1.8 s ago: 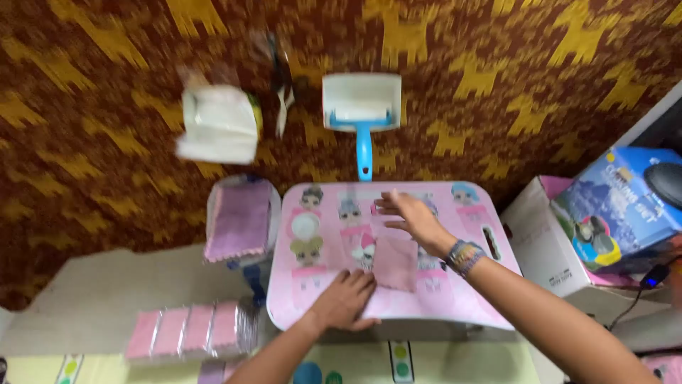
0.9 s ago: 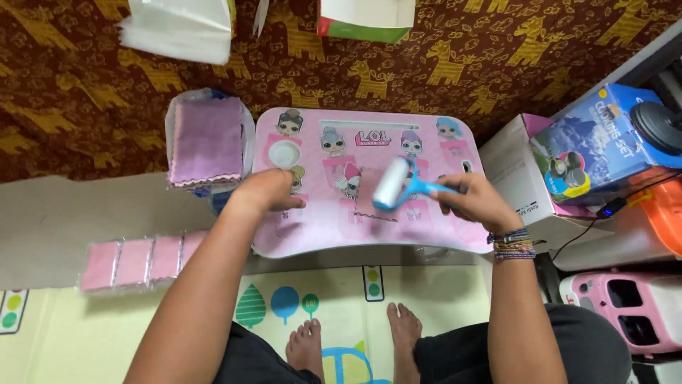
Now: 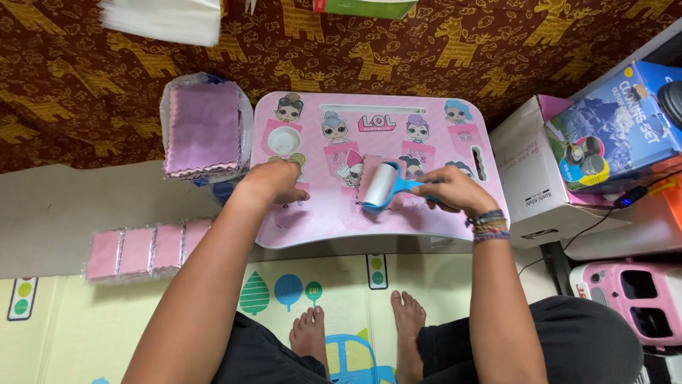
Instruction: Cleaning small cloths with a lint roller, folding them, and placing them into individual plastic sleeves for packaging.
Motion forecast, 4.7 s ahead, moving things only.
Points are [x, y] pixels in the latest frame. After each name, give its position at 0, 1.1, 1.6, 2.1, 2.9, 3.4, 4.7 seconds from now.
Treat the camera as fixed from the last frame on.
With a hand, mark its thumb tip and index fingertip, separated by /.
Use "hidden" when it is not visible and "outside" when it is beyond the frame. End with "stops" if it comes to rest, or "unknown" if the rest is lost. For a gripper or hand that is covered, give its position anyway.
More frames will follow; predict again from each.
blue lint roller: [396, 187] [397, 184] [408, 178] [381, 162] [423, 201] [424, 192] [420, 209]
left hand: [306, 197]/[293, 180] [365, 255]/[369, 219] [363, 266]/[374, 229] [361, 266]/[374, 232] [344, 231]/[348, 199] [357, 251]/[369, 219] [326, 227]/[316, 211]
right hand: [419, 192]/[412, 191] [397, 195]/[394, 199] [417, 186]/[417, 197] [388, 165]/[385, 169] [448, 208]/[452, 213] [435, 205]/[430, 214] [438, 220]/[431, 224]

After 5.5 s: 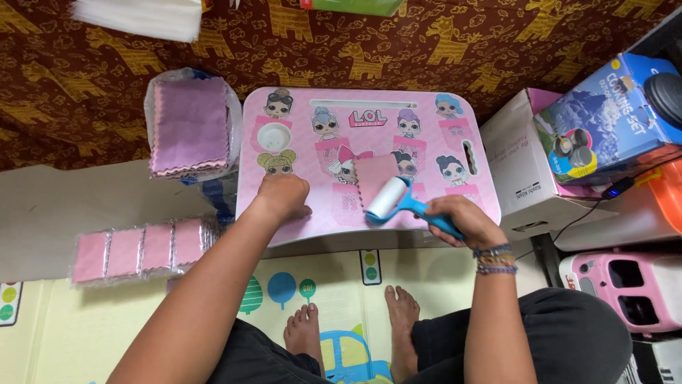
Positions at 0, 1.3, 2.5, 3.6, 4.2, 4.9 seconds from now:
blue lint roller: [406, 204] [402, 173] [427, 210] [391, 151] outside [355, 16]
small pink cloth: [376, 181] [376, 181] [376, 181] [383, 185] [393, 190] [391, 184]
left hand: [307, 210]/[298, 196] [360, 269]/[371, 235] [344, 244]/[350, 219] [348, 244]/[365, 211] [360, 225]/[363, 221] [354, 246]/[356, 229]
right hand: [428, 213]/[426, 220] [413, 181]/[411, 192] [442, 221]/[434, 227] [399, 146]/[394, 159] outside [373, 71]/[367, 90]

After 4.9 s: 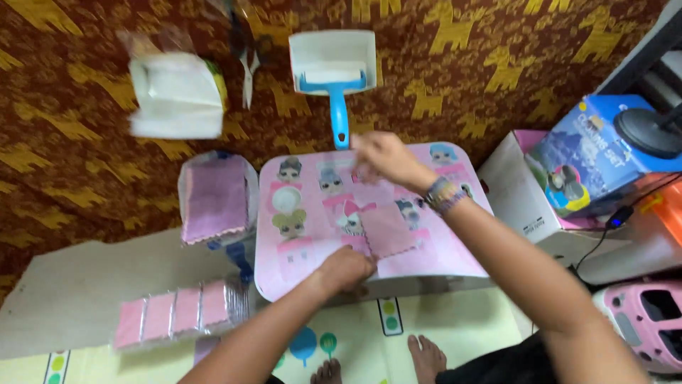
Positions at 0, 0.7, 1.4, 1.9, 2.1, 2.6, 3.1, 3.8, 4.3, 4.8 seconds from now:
small pink cloth: [386, 230] [401, 251] [403, 241] [403, 238] [403, 239] [403, 240] [403, 240] [401, 223] stops
left hand: [363, 292]/[364, 275] [370, 295]/[380, 261] [384, 253]/[377, 230] [385, 246]/[373, 224] [385, 247]/[374, 224] [386, 250]/[378, 227] [388, 255]/[379, 249] [396, 272]/[391, 244] [398, 276]/[393, 244] [392, 280]/[391, 247]
right hand: [354, 139]/[353, 153] [413, 273]/[402, 259] [417, 250]/[413, 230] [419, 244]/[414, 226] [417, 244]/[414, 228] [418, 246]/[415, 230] [411, 234]/[411, 232] [396, 243]/[397, 213] [391, 255]/[389, 214] [396, 261]/[386, 220]

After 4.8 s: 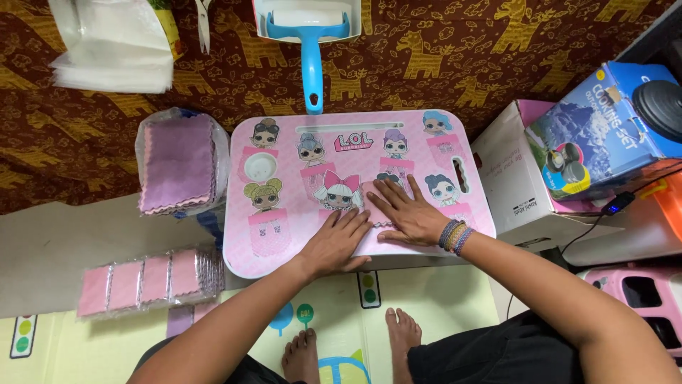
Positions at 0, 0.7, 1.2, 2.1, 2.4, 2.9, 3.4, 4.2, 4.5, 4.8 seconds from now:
blue lint roller: [310, 47] [309, 42] [392, 114] [371, 186] [384, 189] [392, 234] [402, 197] [375, 185] [373, 186] [381, 210]
small pink cloth: [377, 204] [367, 209] [367, 209] [367, 209] [367, 209] [367, 209] [364, 210] [361, 208] [354, 214] [355, 221]
left hand: [370, 259]/[371, 224] [339, 264]/[350, 210] [313, 241]/[301, 202] [311, 240]/[298, 201] [311, 241]/[300, 201] [310, 241]/[301, 203] [389, 281]/[399, 239] [388, 274]/[393, 232] [386, 281]/[393, 239] [375, 311]/[395, 276]
right hand: [375, 240]/[368, 194] [307, 52]/[293, 80] [401, 154]/[405, 129] [385, 196]/[384, 186] [392, 207]/[393, 194] [399, 256]/[401, 247] [414, 211]/[415, 205] [384, 194]/[386, 186] [378, 200]/[382, 189] [387, 228]/[391, 216]

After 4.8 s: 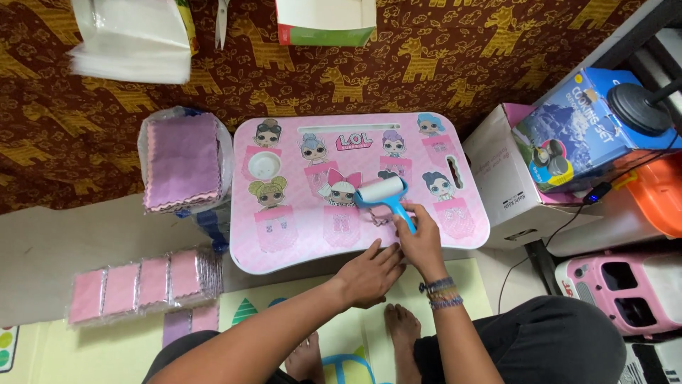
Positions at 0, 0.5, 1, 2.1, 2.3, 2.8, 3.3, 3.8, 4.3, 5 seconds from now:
blue lint roller: [390, 202] [410, 228] [390, 193] [418, 111] outside [333, 21] [333, 41] stops
clear plastic sleeve: hidden hidden hidden hidden hidden hidden hidden hidden [135, 68] [261, 141]
left hand: [384, 300]/[402, 265] [385, 292]/[402, 260] [387, 265]/[396, 229] [310, 257]/[307, 202] [303, 255]/[302, 203] [306, 256]/[304, 203] [302, 216]/[289, 205] [130, 73]/[146, 58] [108, 80]/[122, 83] [264, 166]/[267, 167]
right hand: [398, 217]/[399, 207] [419, 243]/[419, 235] [400, 205]/[399, 200] [423, 113]/[413, 111] [407, 40]/[410, 15] [333, 45]/[321, 41] [366, 109]/[362, 110] [425, 173]/[425, 165] [423, 174]/[424, 167] [423, 184]/[423, 179]

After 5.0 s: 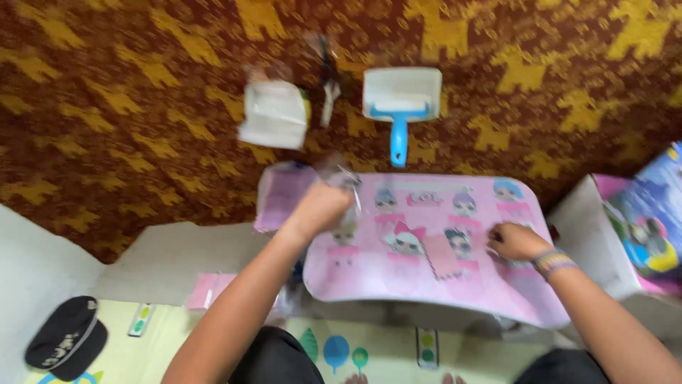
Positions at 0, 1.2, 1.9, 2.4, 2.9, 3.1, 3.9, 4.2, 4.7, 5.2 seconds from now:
small pink cloth: [441, 256] [441, 256] [441, 256] [441, 256] [438, 252] [415, 257] [464, 239] [463, 238] [450, 226] [445, 225]
clear plastic sleeve: [341, 187] [423, 229] [421, 234] [413, 231] [414, 214] [414, 214] [419, 223] stops
left hand: [340, 205]/[342, 206] [407, 230]/[403, 211] [401, 230]/[411, 216] [383, 196]/[390, 204] [399, 216]/[390, 199] [398, 216]/[392, 199] [401, 224]/[401, 208] [406, 230]/[407, 213] [408, 230]/[407, 214] [411, 224]/[415, 211]
right hand: [489, 244]/[492, 240] [451, 208]/[439, 222] [447, 224]/[457, 200] [440, 228]/[451, 198] [424, 251]/[439, 248] [403, 293]/[414, 247] [462, 228]/[455, 230] [464, 231]/[456, 232] [460, 229]/[451, 217] [450, 223]/[446, 216]

